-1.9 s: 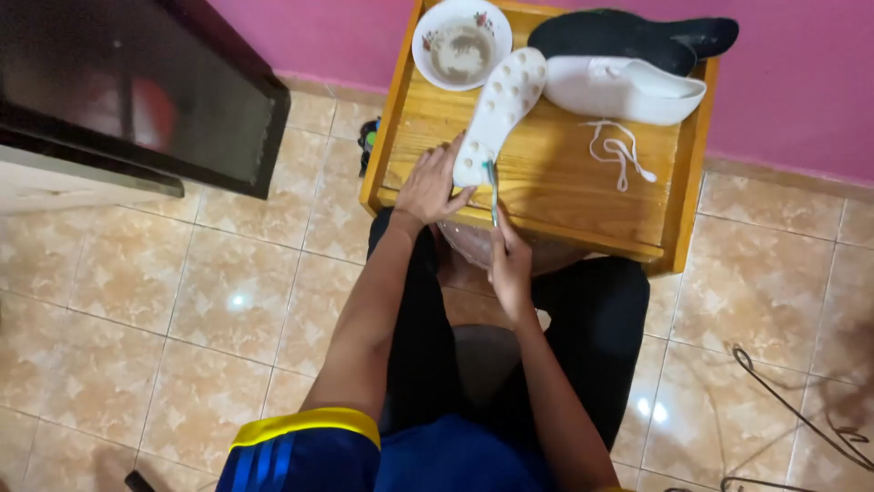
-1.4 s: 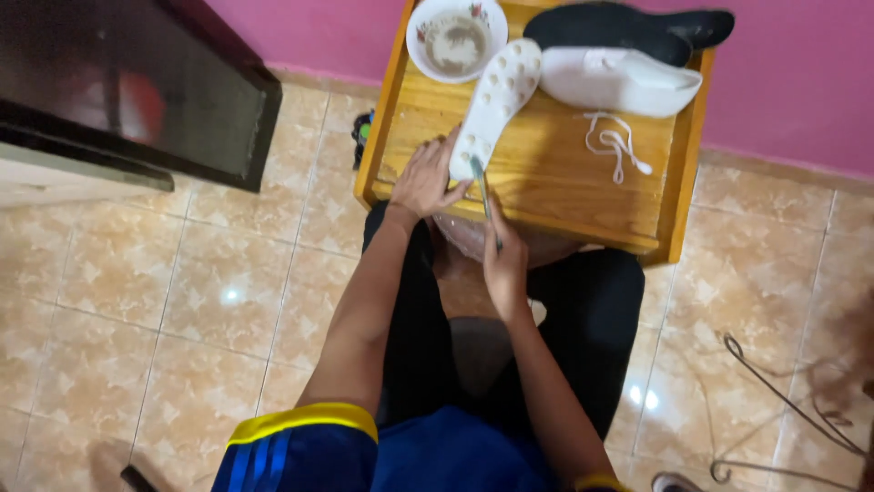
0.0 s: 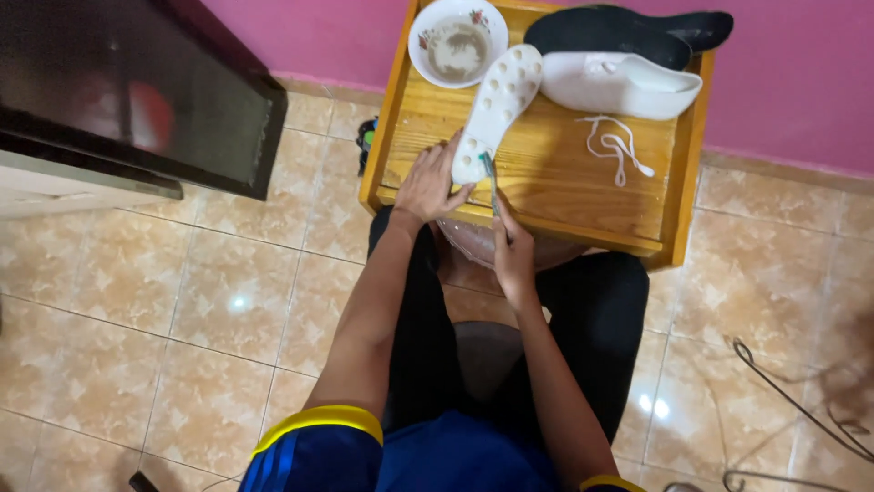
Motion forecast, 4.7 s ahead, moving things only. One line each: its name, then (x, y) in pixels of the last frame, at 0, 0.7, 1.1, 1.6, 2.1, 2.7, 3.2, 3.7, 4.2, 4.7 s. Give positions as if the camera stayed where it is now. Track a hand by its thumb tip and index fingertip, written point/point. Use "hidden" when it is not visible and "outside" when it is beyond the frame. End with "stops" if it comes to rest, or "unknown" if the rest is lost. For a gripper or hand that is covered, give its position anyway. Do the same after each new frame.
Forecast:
right hand: (496, 221)/(497, 194) (496, 228)/(498, 200) (499, 235)/(503, 207) (497, 212)/(494, 181) (491, 239)/(493, 205) (503, 225)/(503, 196) (499, 232)/(498, 202) (497, 226)/(498, 198) (496, 236)/(500, 207) (494, 220)/(495, 190)

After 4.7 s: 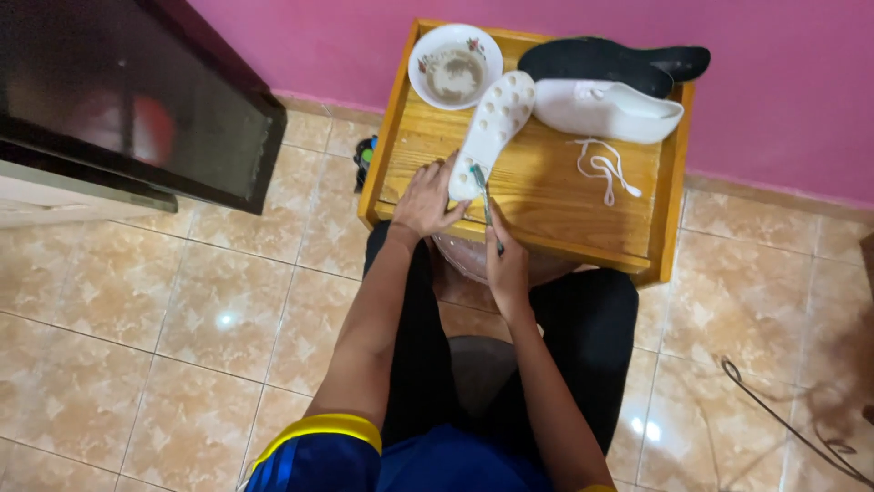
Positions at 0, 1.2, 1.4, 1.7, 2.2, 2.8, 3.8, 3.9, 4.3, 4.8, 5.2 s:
green toothbrush: (486, 202) (490, 216) (493, 210) (491, 210) (488, 220) (492, 224) (483, 219) (484, 219) (485, 212) (488, 209) (487, 218)
right hand: (489, 231)/(489, 202) (491, 242)/(496, 215) (493, 235)/(495, 209) (492, 234)/(494, 212) (489, 248)/(492, 221) stops

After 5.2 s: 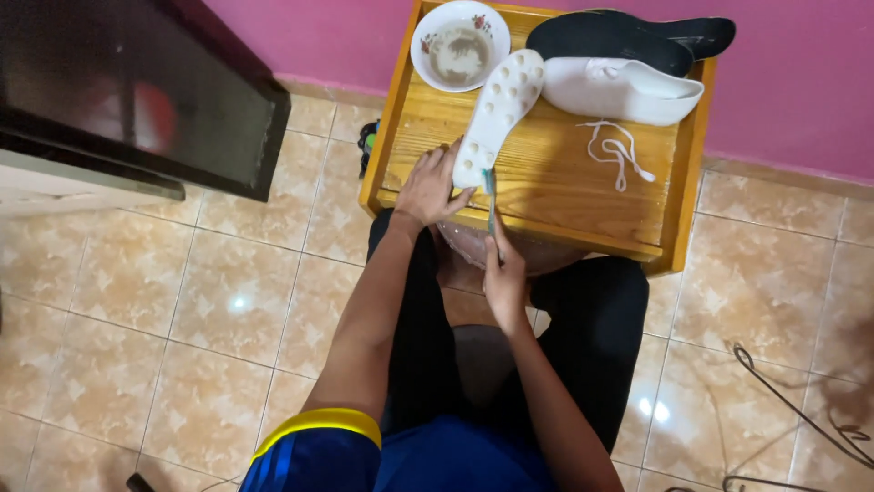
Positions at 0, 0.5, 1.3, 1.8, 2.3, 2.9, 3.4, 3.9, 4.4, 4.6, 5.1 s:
green toothbrush: (492, 208) (483, 201) (490, 204) (491, 200) (489, 207) (484, 213) (485, 209) (495, 194) (497, 191) (497, 180) (492, 194)
right hand: (495, 237)/(497, 210) (485, 227)/(488, 197) (491, 232)/(494, 206) (490, 232)/(494, 205) (489, 241)/(493, 215) (487, 240)/(490, 215) (487, 243)/(490, 218) (494, 231)/(498, 204) (495, 226)/(500, 199) (496, 209)/(500, 183) (493, 224)/(499, 191)

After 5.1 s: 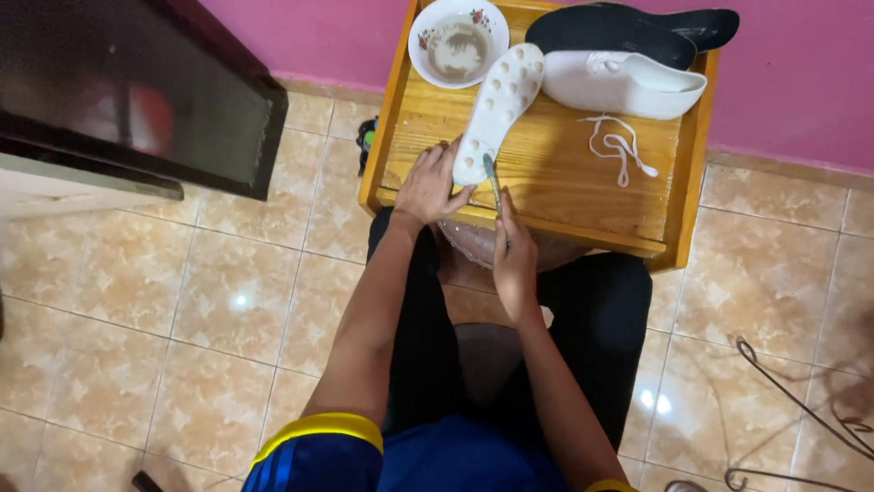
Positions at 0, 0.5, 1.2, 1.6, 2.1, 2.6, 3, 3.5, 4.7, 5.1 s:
green toothbrush: (496, 191) (497, 177) (504, 181) (501, 174) (503, 173) (496, 198) (491, 187) (489, 170) (482, 159) (477, 162)
right hand: (497, 221)/(503, 188) (498, 204)/(501, 174) (504, 205)/(506, 175) (502, 200)/(503, 172) (501, 198)/(505, 169) (493, 223)/(497, 194) (494, 220)/(495, 195) (489, 196)/(493, 169) (485, 192)/(487, 159) (484, 195)/(485, 163)

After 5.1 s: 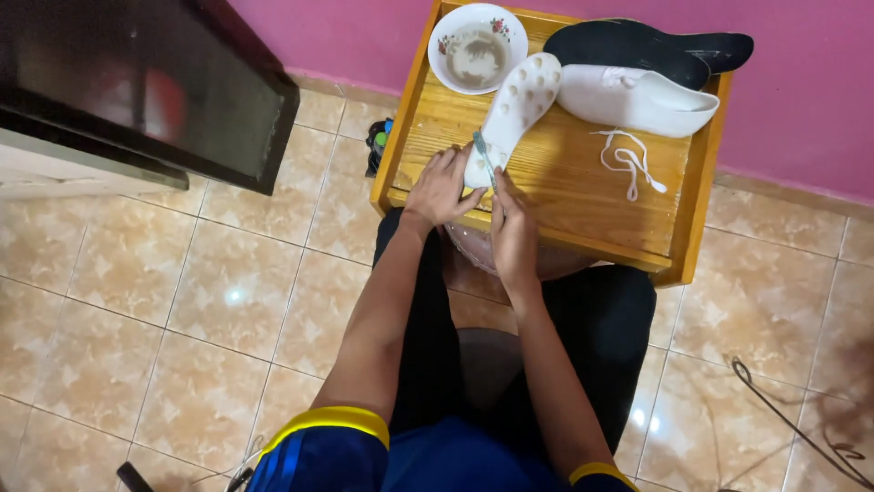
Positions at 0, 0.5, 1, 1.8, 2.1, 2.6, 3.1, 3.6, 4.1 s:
green toothbrush: (489, 167) (496, 181) (497, 181) (504, 181) (501, 175) (503, 180) (501, 168) (500, 164) (497, 177)
right hand: (494, 200)/(497, 167) (502, 210)/(504, 178) (501, 211)/(506, 178) (508, 216)/(508, 192) (504, 208)/(505, 186) (508, 213)/(507, 190) (502, 197)/(505, 176) (505, 196)/(504, 169) (503, 206)/(503, 175)

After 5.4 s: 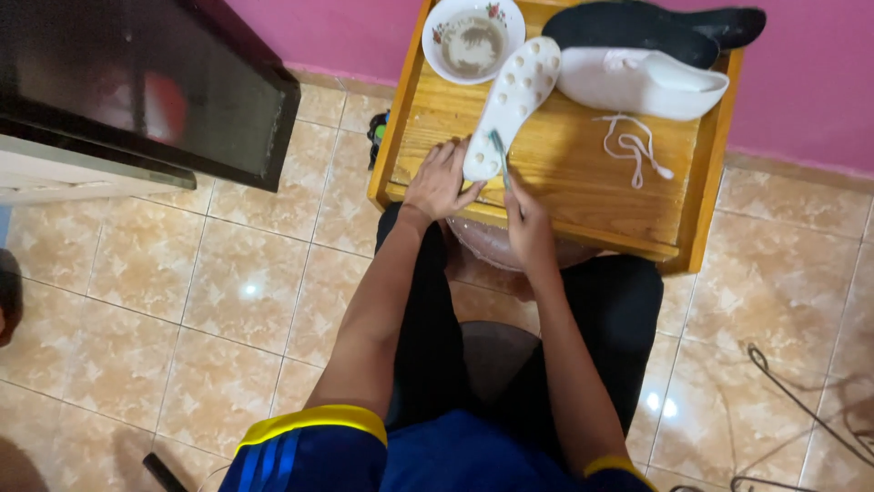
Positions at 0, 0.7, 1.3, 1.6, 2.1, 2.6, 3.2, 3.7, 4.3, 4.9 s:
green toothbrush: (505, 167) (501, 175) (497, 185) (497, 185) (486, 185) (487, 168) (498, 188) (495, 177) (498, 192) (499, 174)
right hand: (507, 199)/(508, 175) (508, 208)/(508, 185) (501, 220)/(501, 196) (502, 220)/(501, 196) (492, 220)/(492, 190) (494, 198)/(494, 165) (504, 218)/(503, 192) (500, 208)/(499, 185) (503, 220)/(503, 197) (503, 203)/(503, 182)

